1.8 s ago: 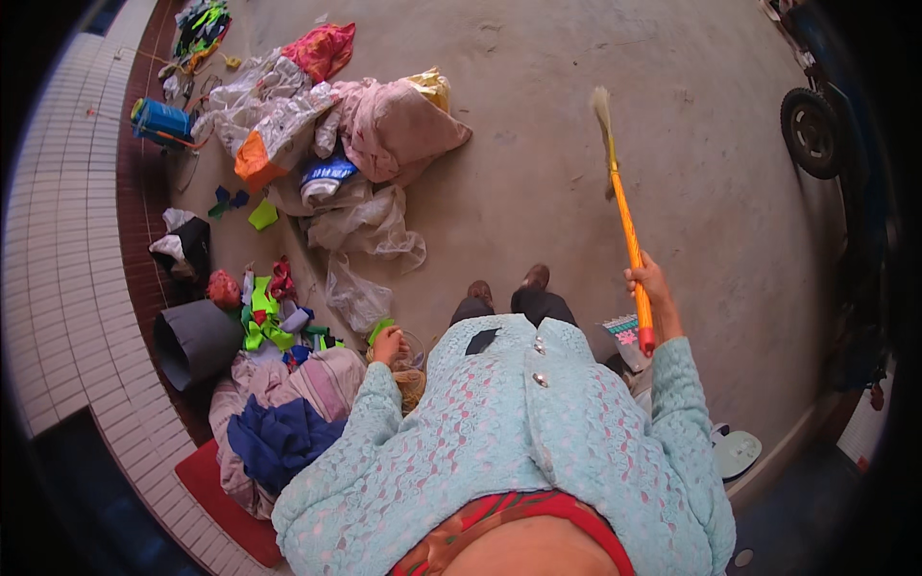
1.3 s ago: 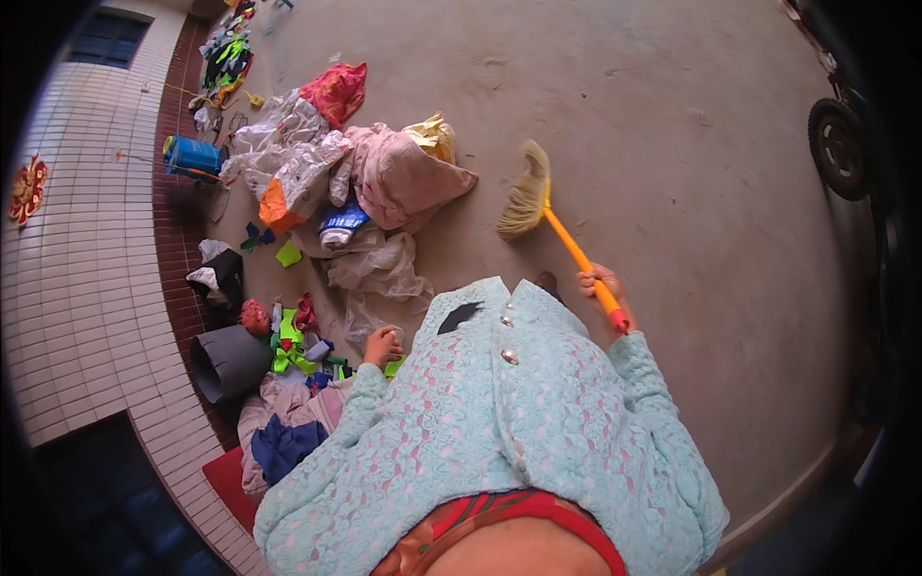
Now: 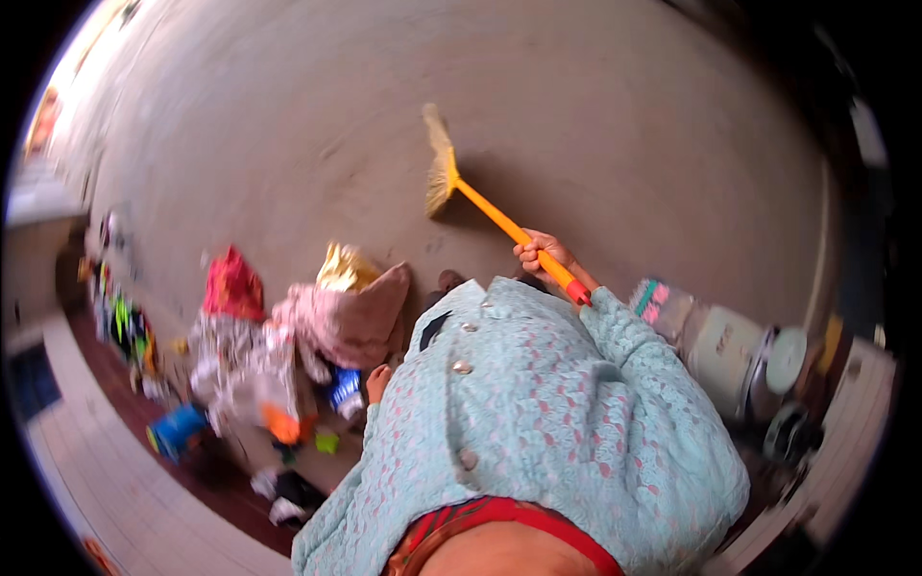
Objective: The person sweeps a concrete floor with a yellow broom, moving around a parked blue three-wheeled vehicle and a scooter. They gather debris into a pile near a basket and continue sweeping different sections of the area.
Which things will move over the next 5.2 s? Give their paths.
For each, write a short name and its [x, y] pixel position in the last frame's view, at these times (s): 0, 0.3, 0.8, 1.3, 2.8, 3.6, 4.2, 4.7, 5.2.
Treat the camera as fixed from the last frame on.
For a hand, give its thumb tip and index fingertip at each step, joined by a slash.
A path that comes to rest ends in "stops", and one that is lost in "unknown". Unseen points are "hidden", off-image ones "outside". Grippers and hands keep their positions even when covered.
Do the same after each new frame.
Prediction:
yellow broom with orange handle: [483, 204] [614, 248] [633, 317] [548, 190] [584, 185] [641, 219] [592, 165] [628, 159] [690, 190]
left hand: [385, 364]/[384, 360] [385, 299]/[386, 297] [377, 305]/[376, 301] [368, 324]/[367, 321] [540, 228]/[539, 233] [565, 260]/[565, 255] [540, 225]/[539, 220] [552, 252]/[556, 228] [619, 218]/[622, 212]
right hand: [531, 247]/[518, 236] [632, 340]/[626, 313] [632, 322]/[631, 329] [567, 220]/[559, 222] [553, 214]/[558, 210] [613, 295]/[609, 294] [629, 326]/[627, 324] [646, 288]/[640, 285] [666, 319]/[662, 315]

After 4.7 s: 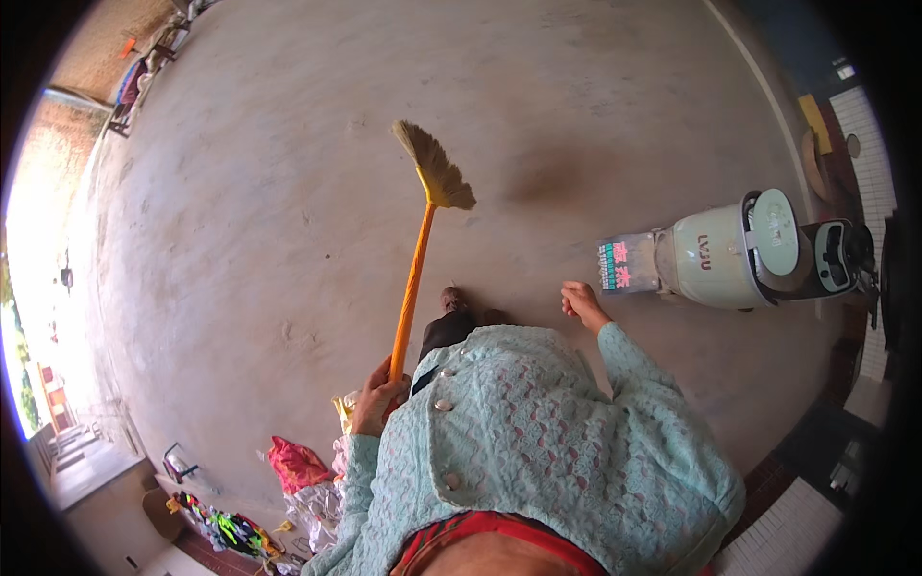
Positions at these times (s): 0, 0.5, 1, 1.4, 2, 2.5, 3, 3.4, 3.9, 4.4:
yellow broom with orange handle: [424, 238] [517, 184] [513, 171] [509, 137] [627, 86] [680, 80] [721, 99] [750, 122] [714, 127] [639, 71]
left hand: [408, 383]/[407, 354] [458, 292]/[467, 274] [472, 255]/[474, 248] [480, 237]/[478, 227] [586, 139]/[581, 135] [645, 96]/[643, 98] [604, 94]/[596, 97] [539, 144]/[541, 139] [572, 112]/[567, 116] [579, 85]/[576, 88]
right hand: [566, 290]/[561, 288] [605, 301]/[601, 298] [627, 272]/[622, 268] [631, 276]/[625, 275] [647, 166]/[642, 170] [638, 89]/[631, 96] [699, 114]/[698, 116] [734, 136]/[732, 139] [703, 144]/[702, 147] [644, 91]/[644, 97]

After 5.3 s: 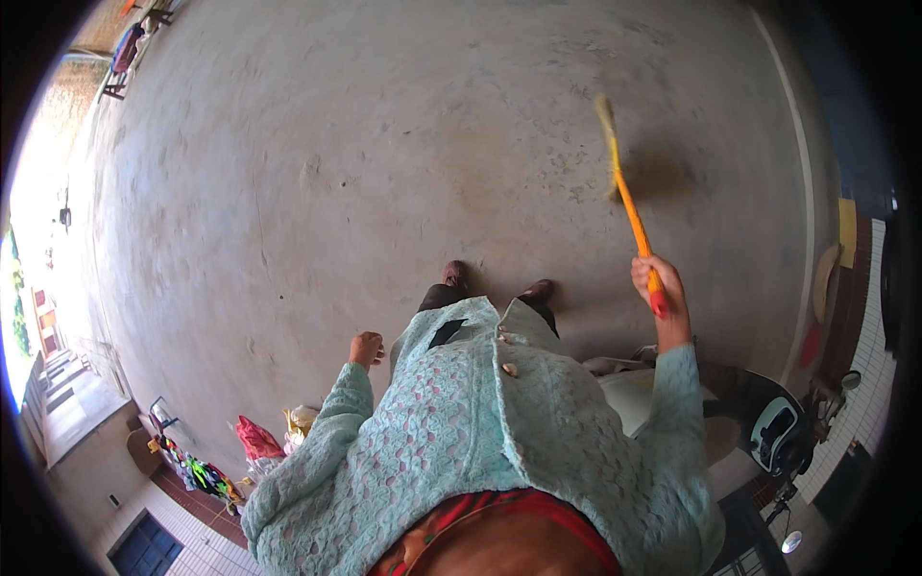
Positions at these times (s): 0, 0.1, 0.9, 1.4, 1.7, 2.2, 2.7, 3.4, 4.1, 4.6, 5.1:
yellow broom with orange handle: [628, 202] [630, 196] [436, 135] [624, 71] [570, 48] [434, 5] outside outside outside outside [226, 55]
left hand: [380, 337]/[383, 337] [381, 341]/[385, 341] [375, 307]/[380, 307] [377, 281]/[381, 282] [398, 268]/[401, 270] [397, 190]/[402, 193] [373, 160]/[378, 164] [421, 133]/[425, 139] [392, 96]/[396, 100] [324, 13]/[325, 17] [270, 6]/[275, 10]
right hand: [643, 258]/[642, 263] [634, 242]/[636, 248] [523, 184]/[504, 185] [641, 107]/[642, 109] [584, 75]/[592, 78] outside/[495, 8] outside outside outside outside [271, 32]/[283, 37]

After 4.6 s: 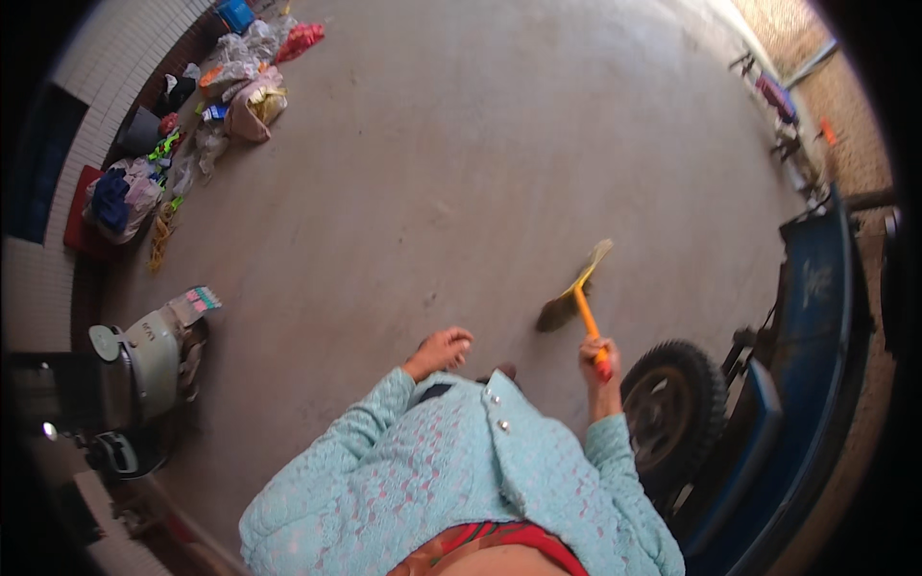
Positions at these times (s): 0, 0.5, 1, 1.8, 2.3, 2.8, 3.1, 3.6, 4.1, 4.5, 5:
yellow broom with orange handle: [583, 305] [463, 220] [305, 343] [404, 290] [326, 283] [313, 309] [344, 257] [366, 173] [333, 180] [360, 124] [294, 115]
left hand: [466, 344]/[471, 341] [472, 308]/[473, 307] [342, 397]/[341, 396] [426, 345]/[424, 342] [362, 362]/[361, 354] [359, 335]/[357, 337] [387, 300]/[383, 301] [362, 258]/[369, 251] [368, 228]/[367, 229] [354, 186]/[365, 183] [316, 157]/[317, 160]
right hand: [601, 342]/[598, 341] [456, 286]/[450, 292] [512, 323]/[504, 320] [568, 350]/[562, 346] [572, 352]/[567, 348] [480, 275]/[476, 268] [470, 266]/[467, 262] [539, 273]/[536, 273] [538, 202]/[534, 207] [464, 123]/[464, 129] [493, 140]/[492, 147]

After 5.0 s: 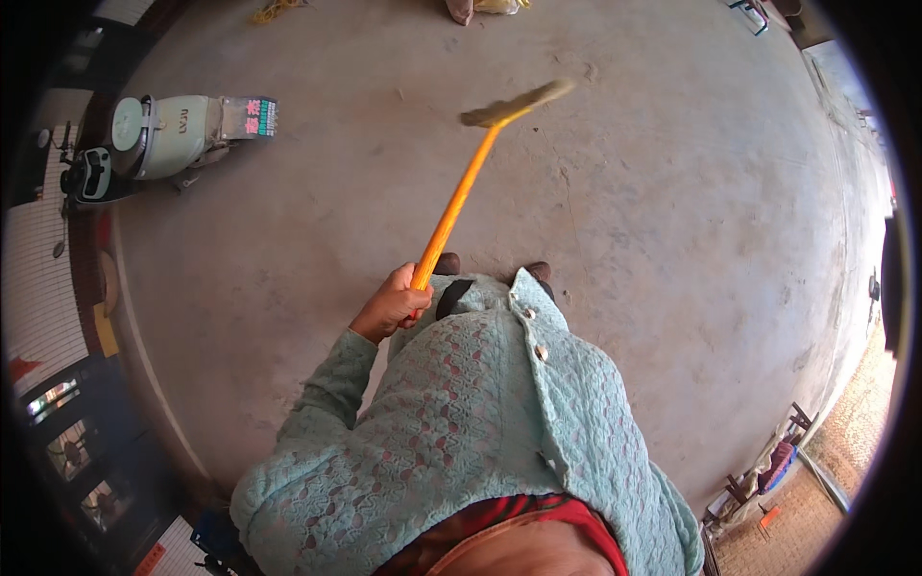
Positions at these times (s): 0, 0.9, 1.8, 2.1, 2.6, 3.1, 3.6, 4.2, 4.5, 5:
yellow broom with orange handle: [470, 176] [614, 206] [531, 97] [612, 94] [556, 28] [483, 19] [569, 24] [688, 93] [687, 81] [650, 113]
left hand: [428, 298]/[429, 286] [542, 259]/[549, 255] [545, 170]/[540, 170] [578, 136]/[581, 140] [535, 91]/[531, 88] [515, 54]/[511, 53] [577, 69]/[574, 67] [664, 126]/[660, 127] [685, 102]/[678, 116] [604, 99]/[592, 98]
right hand: [585, 348]/[581, 341] [638, 322]/[633, 315] [657, 196]/[646, 191] [662, 199]/[653, 196] [682, 195]/[674, 191] [696, 254]/[687, 249] [696, 245]/[686, 241] [690, 142]/[665, 146] [659, 98]/[659, 101] [676, 147]/[668, 147]

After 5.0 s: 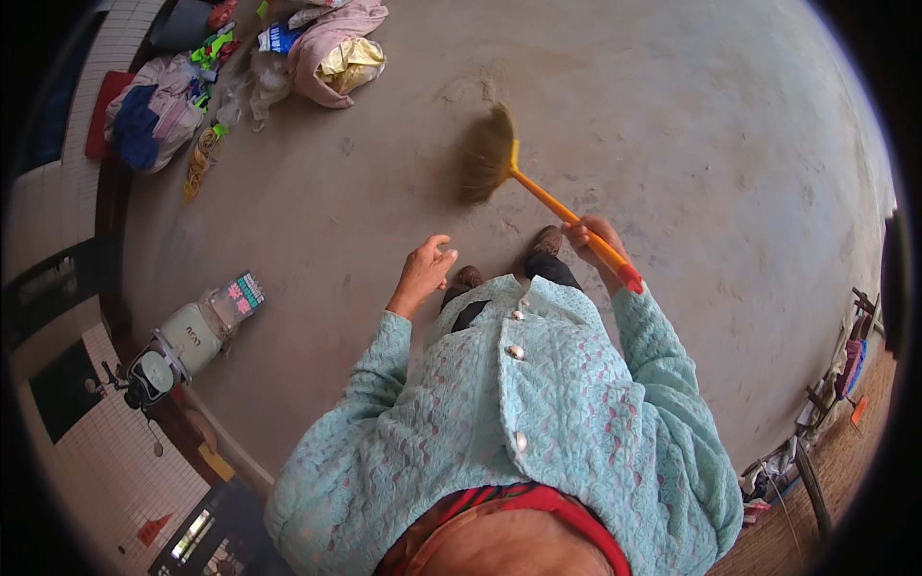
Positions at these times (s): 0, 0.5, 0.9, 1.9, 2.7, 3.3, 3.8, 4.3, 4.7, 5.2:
yellow broom with orange handle: [536, 190] [669, 181] [646, 48] outside outside outside outside outside outside outside
left hand: [455, 254]/[450, 244] [406, 299]/[406, 300] [416, 296]/[419, 299] [423, 250]/[420, 257] [401, 77]/[399, 84] [413, 69]/[413, 76] outside/[427, 3] outside outside outside
right hand: [581, 220]/[572, 223] [689, 204]/[685, 206] [689, 88]/[674, 84] outside/[465, 1] [672, 15]/[666, 18] outside outside outside outside unknown

